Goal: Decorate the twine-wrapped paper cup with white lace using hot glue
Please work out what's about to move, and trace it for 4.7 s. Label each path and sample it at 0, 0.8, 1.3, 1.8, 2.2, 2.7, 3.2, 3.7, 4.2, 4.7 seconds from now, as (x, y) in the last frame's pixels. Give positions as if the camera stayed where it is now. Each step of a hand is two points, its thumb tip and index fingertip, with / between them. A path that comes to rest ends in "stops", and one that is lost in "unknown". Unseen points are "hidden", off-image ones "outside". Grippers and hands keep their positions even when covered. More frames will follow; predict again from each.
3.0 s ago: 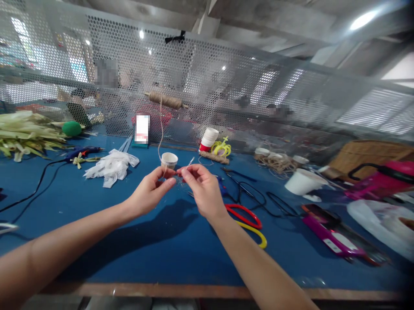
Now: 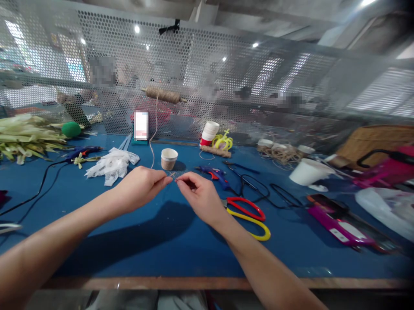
left hand: (169, 178)/(160, 189) (166, 176)/(167, 178) (169, 177)/(169, 178) (168, 176)/(168, 178) (168, 177)/(168, 178) (168, 178)/(168, 177) (167, 178)/(168, 178) (164, 173)/(164, 175) (164, 176)/(165, 179) (165, 180)/(165, 183)
right hand: (179, 181)/(177, 185) (181, 177)/(182, 180) (178, 182)/(179, 182) (178, 184)/(179, 185) (177, 183)/(178, 187) (176, 184)/(177, 188) (177, 183)/(177, 192) (177, 188)/(178, 196) (180, 182)/(181, 190) (180, 182)/(181, 191)

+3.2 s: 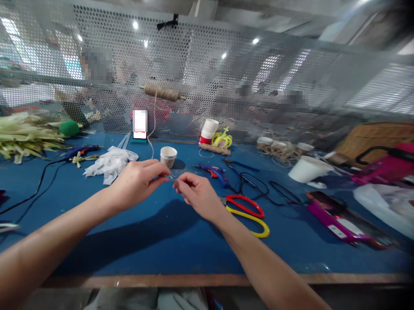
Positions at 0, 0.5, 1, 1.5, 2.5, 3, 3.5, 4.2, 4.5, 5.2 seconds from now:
left hand: (166, 176)/(167, 177) (162, 171)/(163, 173) (163, 175)/(163, 177) (164, 179)/(163, 181) (162, 173)/(162, 177) (165, 178)/(164, 180) (165, 182)/(165, 185) stops

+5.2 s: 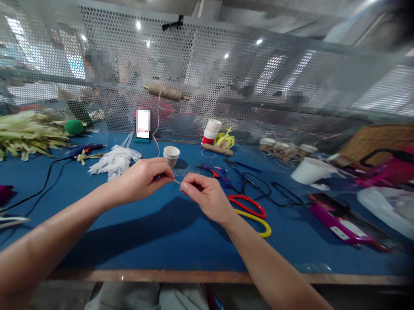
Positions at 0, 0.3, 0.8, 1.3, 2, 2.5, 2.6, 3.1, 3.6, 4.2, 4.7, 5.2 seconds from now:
thin metal wire: (179, 183) (181, 178) (178, 179) (177, 187) (181, 177) (179, 182) (178, 183) (176, 189) (182, 178) (175, 190) (179, 181) (179, 183)
left hand: (170, 178)/(169, 182) (171, 178)/(171, 180) (167, 177)/(169, 181) (167, 178)/(169, 182) (174, 178)/(175, 179) (174, 185)/(171, 189) (173, 185)/(169, 191) (169, 181)/(165, 185) (175, 181)/(175, 185) (168, 183)/(167, 188) (172, 182)/(171, 185) (172, 184)/(172, 187)
right hand: (182, 184)/(184, 194) (184, 179)/(184, 187) (182, 180)/(185, 190) (181, 188)/(183, 197) (184, 178)/(184, 186) (182, 182)/(184, 192) (181, 185)/(182, 195) (180, 189)/(183, 199) (185, 176)/(185, 185) (179, 192)/(181, 200) (183, 181)/(184, 190) (182, 184)/(181, 193)

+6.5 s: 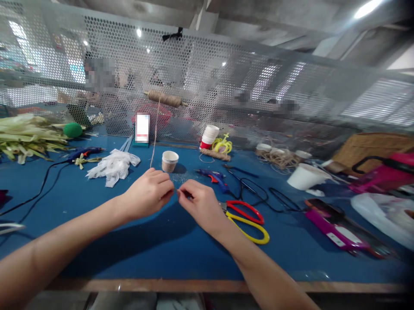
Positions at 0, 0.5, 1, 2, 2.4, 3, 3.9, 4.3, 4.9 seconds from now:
left hand: (173, 190)/(169, 194) (171, 187)/(171, 191) (174, 191)/(171, 196) (176, 190)/(175, 193) (171, 186)/(168, 189) (175, 193)/(173, 196) (172, 191)/(166, 194) (172, 193)/(170, 196) (179, 186)/(175, 185)
right hand: (181, 191)/(181, 200) (180, 191)/(183, 200) (183, 186)/(183, 195) (182, 185)/(183, 195) (180, 194)/(179, 202) (180, 193)/(182, 202) (178, 194)/(179, 202) (176, 199)/(178, 207) (181, 185)/(181, 193)

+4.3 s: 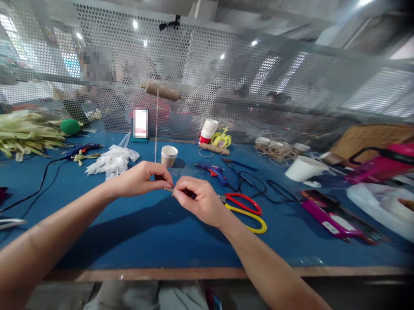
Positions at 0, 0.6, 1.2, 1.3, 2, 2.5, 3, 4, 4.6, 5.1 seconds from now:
thin metal wire: (173, 190) (179, 180) (179, 203) (179, 210) (171, 219) (167, 214) (179, 204) (176, 202) stops
left hand: (171, 186)/(170, 189) (179, 178)/(174, 179) (177, 192)/(175, 193) (178, 198)/(175, 199) (172, 201)/(169, 200) (175, 194)/(171, 195) (175, 175)/(171, 180) stops
right hand: (176, 192)/(178, 200) (180, 178)/(180, 186) (179, 183)/(173, 175) (179, 187)/(173, 179) (180, 186)/(169, 182) (174, 187)/(175, 190) (173, 188)/(173, 190) (173, 184)/(174, 185) (171, 185)/(177, 186) (174, 184)/(177, 185)

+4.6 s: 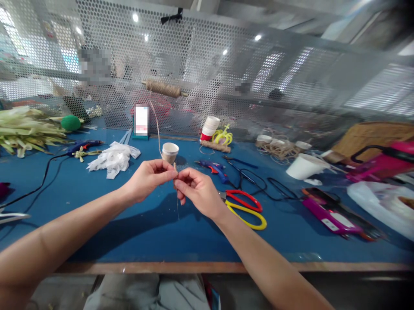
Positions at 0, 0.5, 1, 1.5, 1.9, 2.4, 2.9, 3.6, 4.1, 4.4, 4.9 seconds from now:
thin metal wire: (177, 195) (180, 196) (180, 196) (178, 195) (180, 197) (178, 194) (179, 186) (182, 195) (182, 195) (178, 195) (178, 199)

